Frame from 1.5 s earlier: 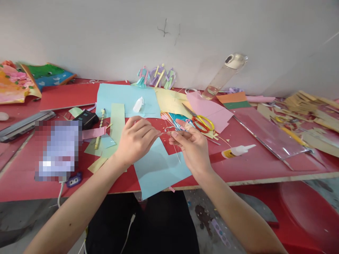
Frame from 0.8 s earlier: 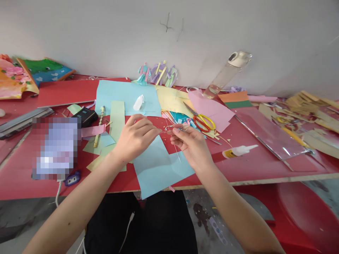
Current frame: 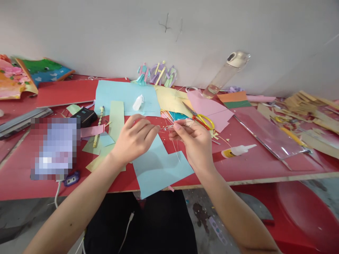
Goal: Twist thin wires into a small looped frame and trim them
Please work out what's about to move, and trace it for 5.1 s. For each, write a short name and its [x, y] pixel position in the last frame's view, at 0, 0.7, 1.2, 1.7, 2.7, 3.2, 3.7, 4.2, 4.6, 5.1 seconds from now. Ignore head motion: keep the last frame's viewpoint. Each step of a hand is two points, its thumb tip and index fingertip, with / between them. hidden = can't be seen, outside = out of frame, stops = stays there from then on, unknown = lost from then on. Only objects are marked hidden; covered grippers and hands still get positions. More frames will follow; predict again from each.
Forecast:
thin silver wire frame: [165, 128] [164, 129] [164, 133] [164, 134] [163, 134] [164, 136] [164, 137] [164, 140] [165, 141] [164, 144]
left hand: [154, 128]/[159, 132] [156, 128]/[157, 133] [157, 132]/[157, 139] [157, 133]/[157, 140] [159, 134]/[158, 142] [160, 136]/[160, 143] [162, 138]/[161, 144] [160, 139]/[160, 146] [161, 141]/[160, 147] [160, 142]/[158, 148]
right hand: [175, 124]/[176, 124] [173, 125]/[174, 116] [174, 129]/[170, 130] [174, 131]/[171, 127] [176, 130]/[179, 127] [175, 133]/[173, 131] [176, 132]/[176, 132] [175, 136]/[169, 135] [173, 138]/[169, 136] [171, 144]/[174, 155]

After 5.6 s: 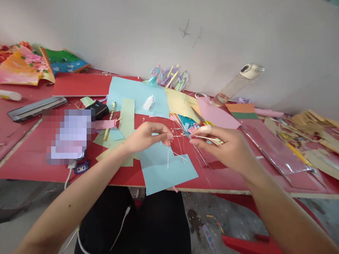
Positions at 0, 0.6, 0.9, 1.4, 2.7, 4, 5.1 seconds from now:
thin silver wire frame: [177, 137] [176, 127] [179, 133] [179, 136] [175, 140] stops
left hand: [174, 135]/[171, 144] [168, 126]/[169, 130] [167, 133]/[171, 137] [171, 134]/[173, 138] [171, 139]/[170, 145] [171, 141]/[171, 145] [174, 139]/[172, 146]
right hand: [192, 139]/[192, 138] [198, 146]/[189, 142] [189, 138]/[181, 136] [192, 133]/[184, 132] [184, 140]/[180, 138] [190, 141]/[183, 150] unknown

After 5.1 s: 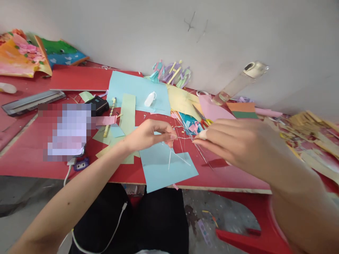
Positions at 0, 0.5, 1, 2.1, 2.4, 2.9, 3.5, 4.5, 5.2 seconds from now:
thin silver wire frame: [180, 138] [180, 127] [182, 134] [176, 134] [176, 134] [176, 136] [180, 138] [178, 137] [177, 131]
left hand: [176, 136]/[174, 144] [172, 127]/[173, 129] [174, 133]/[177, 137] [175, 134]/[174, 137] [176, 134]/[175, 137] [174, 135]/[173, 141] [179, 139]/[176, 143] [176, 137]/[172, 142] [173, 131]/[171, 136]

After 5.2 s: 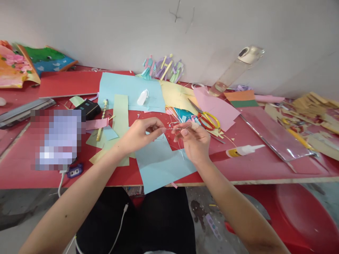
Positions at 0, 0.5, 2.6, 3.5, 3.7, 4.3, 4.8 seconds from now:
thin silver wire frame: [169, 129] [170, 131] [162, 120] [174, 133] stops
scissors with red and yellow handles: [203, 115] [203, 115] [204, 153] [201, 152] stops
left hand: [165, 129]/[163, 134] [166, 131]/[163, 136] [164, 122]/[158, 128] [171, 135]/[165, 140] stops
right hand: [182, 130]/[181, 127] [183, 128]/[182, 130] [196, 171]/[194, 144] [197, 169]/[186, 145] unknown

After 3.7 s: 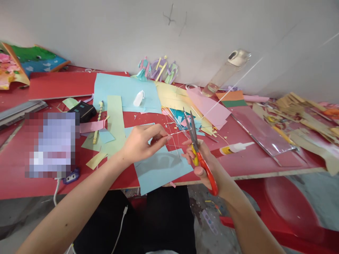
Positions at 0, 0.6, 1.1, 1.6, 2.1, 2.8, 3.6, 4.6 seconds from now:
scissors with red and yellow handles: [198, 152] [198, 154] [198, 153] [197, 152] [199, 149] [180, 139] [179, 135] [179, 135]

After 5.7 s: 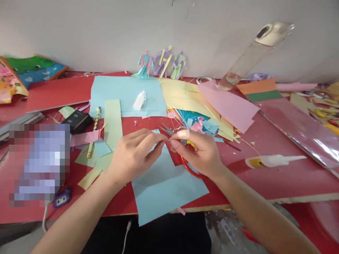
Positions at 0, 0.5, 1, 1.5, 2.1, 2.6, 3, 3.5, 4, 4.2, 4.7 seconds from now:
thin silver wire frame: [168, 140] [168, 144] [166, 152] [168, 160] [181, 164] [182, 153] [173, 130] [173, 143] [171, 146] [173, 149] [171, 153]
left hand: [162, 142]/[166, 144] [167, 146]/[167, 147] [160, 154]/[165, 160] [163, 157]/[161, 165] [173, 158]/[184, 151] [170, 152]/[178, 155] [162, 138]/[164, 138] [168, 145]/[170, 148] [170, 149]/[170, 152] [174, 152]/[169, 156] [170, 156]/[170, 159]
right hand: [173, 141]/[170, 146] [171, 143]/[168, 146] [166, 153]/[170, 155] [164, 153]/[168, 157] [174, 155]/[177, 162] [172, 157]/[175, 164] [174, 137]/[182, 116] [175, 142]/[175, 146] [171, 147]/[172, 150] [172, 150]/[173, 151] [172, 151]/[172, 155]

